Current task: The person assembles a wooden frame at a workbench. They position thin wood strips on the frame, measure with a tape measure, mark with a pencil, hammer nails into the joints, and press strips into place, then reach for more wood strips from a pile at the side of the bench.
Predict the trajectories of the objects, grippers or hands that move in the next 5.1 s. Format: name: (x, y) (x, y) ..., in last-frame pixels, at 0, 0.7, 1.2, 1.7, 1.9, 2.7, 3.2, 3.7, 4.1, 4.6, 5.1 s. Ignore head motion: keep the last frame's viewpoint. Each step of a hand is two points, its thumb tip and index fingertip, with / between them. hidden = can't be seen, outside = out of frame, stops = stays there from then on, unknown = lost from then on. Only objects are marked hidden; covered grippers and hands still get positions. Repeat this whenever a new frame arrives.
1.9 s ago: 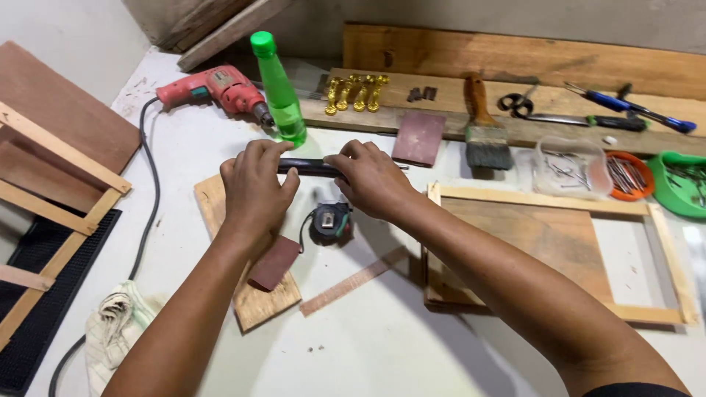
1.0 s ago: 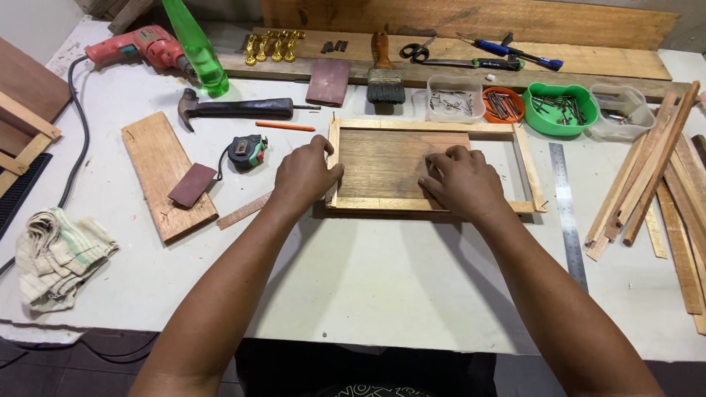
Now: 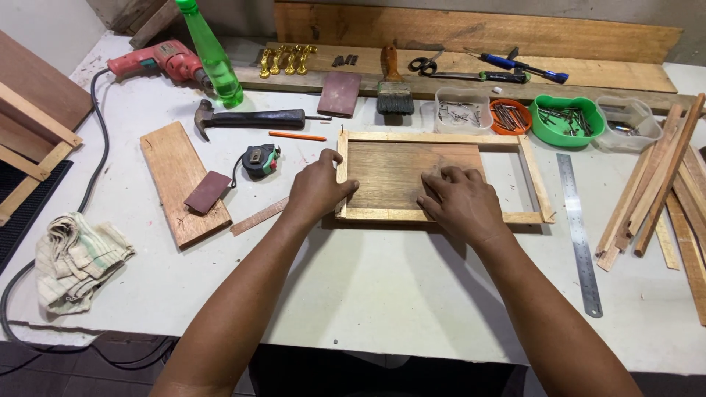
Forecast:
short thin wood strip: (263, 215) (263, 215) (265, 208) (261, 190) (263, 166) (378, 142) (409, 130) (403, 173) (404, 172) (394, 186) (394, 183)
left hand: (357, 186)/(335, 160) (302, 172)/(293, 166) (256, 215)/(253, 203) (252, 201)/(246, 196) (240, 179)/(239, 170) (340, 134)/(343, 133) (403, 120)/(396, 109) (398, 145)/(386, 125) (400, 153)/(394, 136) (393, 170)/(385, 149) (398, 169)/(389, 154)
right hand: (420, 200)/(428, 178) (381, 184)/(387, 164) (281, 204)/(274, 186) (275, 180)/(278, 181) (290, 159)/(287, 155) (419, 156)/(416, 152) (426, 158)/(422, 156) (401, 184)/(403, 154) (406, 178)/(403, 162) (393, 199)/(394, 179) (389, 212)/(393, 182)

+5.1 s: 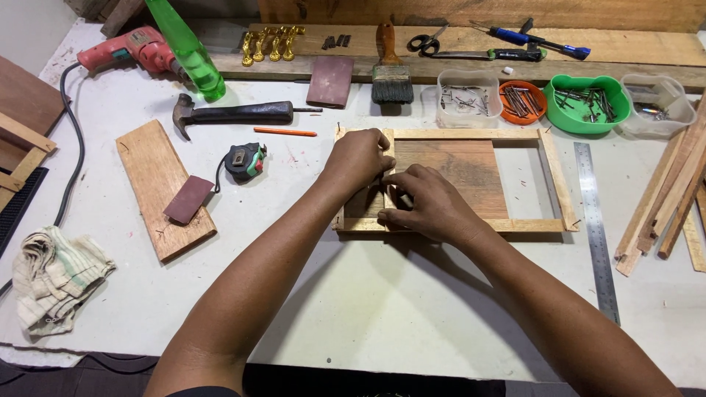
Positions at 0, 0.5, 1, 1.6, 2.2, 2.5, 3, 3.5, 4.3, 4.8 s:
short thin wood strip: (389, 180) (388, 177) (389, 178) (373, 185) stops
black and green tape measure: (244, 161) (244, 161) (244, 161) (244, 161) (244, 161) (236, 158) (246, 151) (312, 143) (340, 141) (305, 151)
left hand: (392, 165)/(383, 147) (392, 161)/(381, 143) (392, 163)/(379, 135) (365, 127)/(352, 112) (208, 156)/(204, 143) (219, 179)/(202, 149) (232, 164)/(223, 136) (317, 156)/(319, 139) (359, 146)/(357, 138) (318, 152)/(322, 149)
right hand: (383, 216)/(387, 181) (396, 233)/(390, 196) (397, 232)/(392, 195) (395, 210)/(389, 182) (269, 183)/(263, 166) (238, 164)/(231, 147) (241, 147)/(246, 140) (381, 145)/(385, 139) (419, 145)/(422, 140) (387, 153)/(389, 149)

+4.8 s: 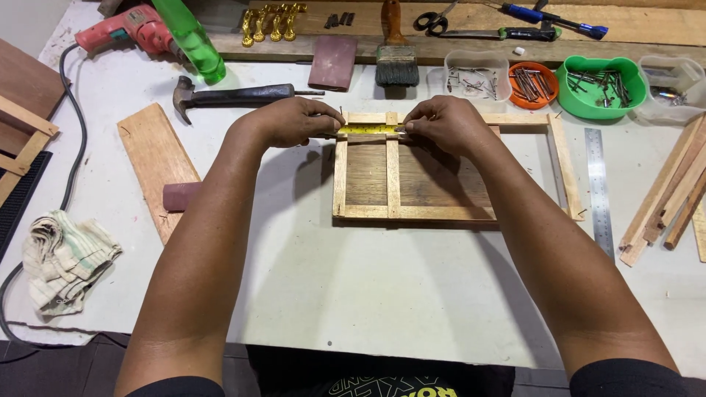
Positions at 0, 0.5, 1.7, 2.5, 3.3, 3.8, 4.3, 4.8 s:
black and green tape measure: (322, 127) (325, 128) (377, 120) (368, 205) (328, 203) (313, 199) (285, 122) (247, 141)
left hand: (339, 125)/(343, 123) (341, 124)/(342, 121) (400, 114)/(397, 113) (396, 202)/(386, 198) (352, 195)/(349, 194) (330, 188)/(331, 186) (301, 139)/(294, 105) (255, 159)/(240, 125)
right hand: (409, 127)/(410, 124) (409, 129)/(411, 125) (461, 119)/(464, 115) (462, 200)/(464, 194) (425, 196)/(425, 193) (409, 189)/(411, 186) (305, 114)/(306, 97) (259, 136)/(260, 129)

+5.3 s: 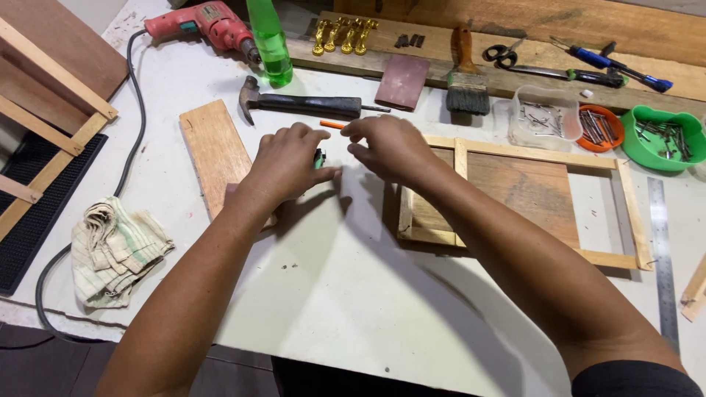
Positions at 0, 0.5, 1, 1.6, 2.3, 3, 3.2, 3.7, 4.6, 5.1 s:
short thin wood strip: (460, 171) (460, 171) (460, 171) (460, 171) (460, 171) (461, 202) (459, 203) stops
black and green tape measure: (318, 159) (299, 173) stops
small metal nail: hidden hidden hidden (423, 158) (491, 137) (465, 147) (464, 147) (459, 147) (458, 152) (455, 152)
left hand: (335, 175)/(326, 134) (402, 165)/(397, 165) (381, 182)/(374, 181) (413, 164)/(401, 163) (476, 164)/(467, 131) (467, 187)/(457, 146) stops
right hand: (352, 147)/(346, 133) (453, 156)/(449, 147) (401, 171)/(398, 165) (424, 166)/(427, 159) (493, 146)/(494, 139) (471, 141)/(471, 138) (470, 143)/(470, 140) (464, 146)/(467, 144) stops

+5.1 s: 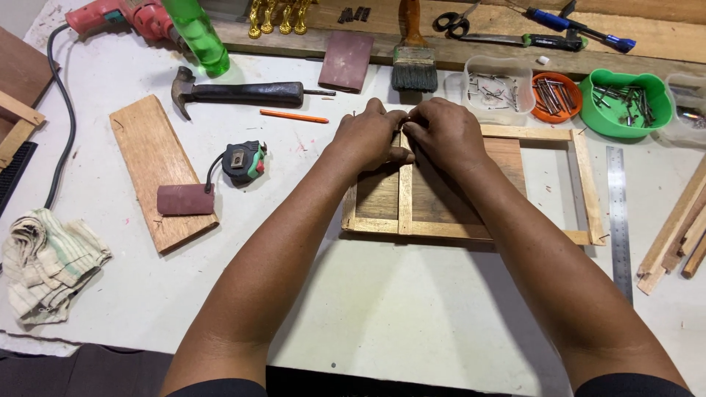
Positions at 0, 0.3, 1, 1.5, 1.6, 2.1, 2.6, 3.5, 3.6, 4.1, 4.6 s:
claw hammer with black handle: (235, 94) (235, 94) (235, 94) (221, 87) (222, 83) (232, 79) (310, 102) (461, 131) (460, 130) (460, 127) (463, 123)
short thin wood strip: (406, 181) (405, 182) (403, 126) (403, 126) (403, 126) (403, 126) (403, 126) (397, 183) (398, 183) (401, 181) (404, 177)
left hand: (412, 163)/(406, 116) (414, 159)/(406, 108) (281, 152)/(267, 117) (200, 97)/(185, 68) (192, 89)/(176, 65) (167, 82)/(159, 65) (237, 94)/(220, 89) (407, 151)/(397, 122) (408, 154)/(398, 126) (412, 156)/(402, 124) (414, 152)/(404, 121)
right hand: (409, 121)/(416, 115) (416, 130)/(420, 112) (279, 142)/(276, 124) (201, 88)/(191, 67) (200, 87)/(192, 63) (194, 82)/(195, 63) (268, 117)/(262, 89) (449, 130)/(446, 102) (447, 131)/(444, 102) (447, 126)/(443, 98) (447, 124)/(445, 93)

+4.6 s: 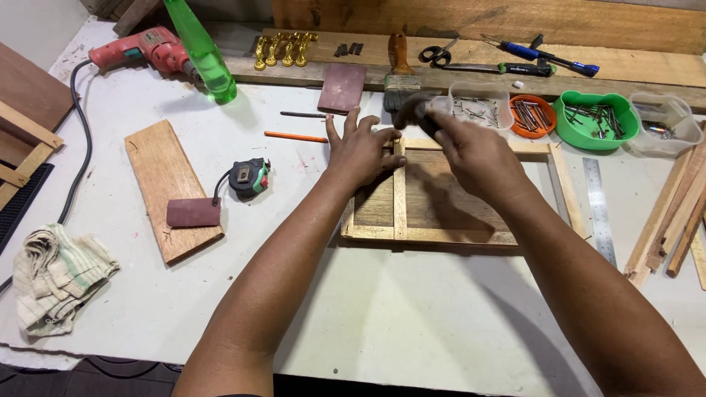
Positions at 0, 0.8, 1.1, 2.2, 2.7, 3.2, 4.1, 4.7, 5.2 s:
claw hammer with black handle: (450, 135) (447, 139) (419, 142) (215, 108) (203, 109) (228, 129) stops
short thin wood strip: (399, 190) (398, 189) (389, 170) (389, 170) (389, 170) (389, 170) (390, 184) stops
left hand: (408, 165)/(397, 139) (408, 162)/(394, 129) (380, 152)/(362, 92) (179, 125)/(168, 98) (205, 128)/(188, 100) (354, 177)/(351, 158) (389, 245)/(381, 227) (391, 246)/(384, 230) (394, 249)/(388, 227)
right hand: (435, 135)/(432, 109) (435, 140)/(436, 119) (402, 141)/(407, 118) (210, 117)/(203, 100) (226, 126)/(216, 103) (374, 184)/(366, 164) (399, 243)/(405, 227) (400, 244)/(409, 230) (402, 244)/(411, 229)

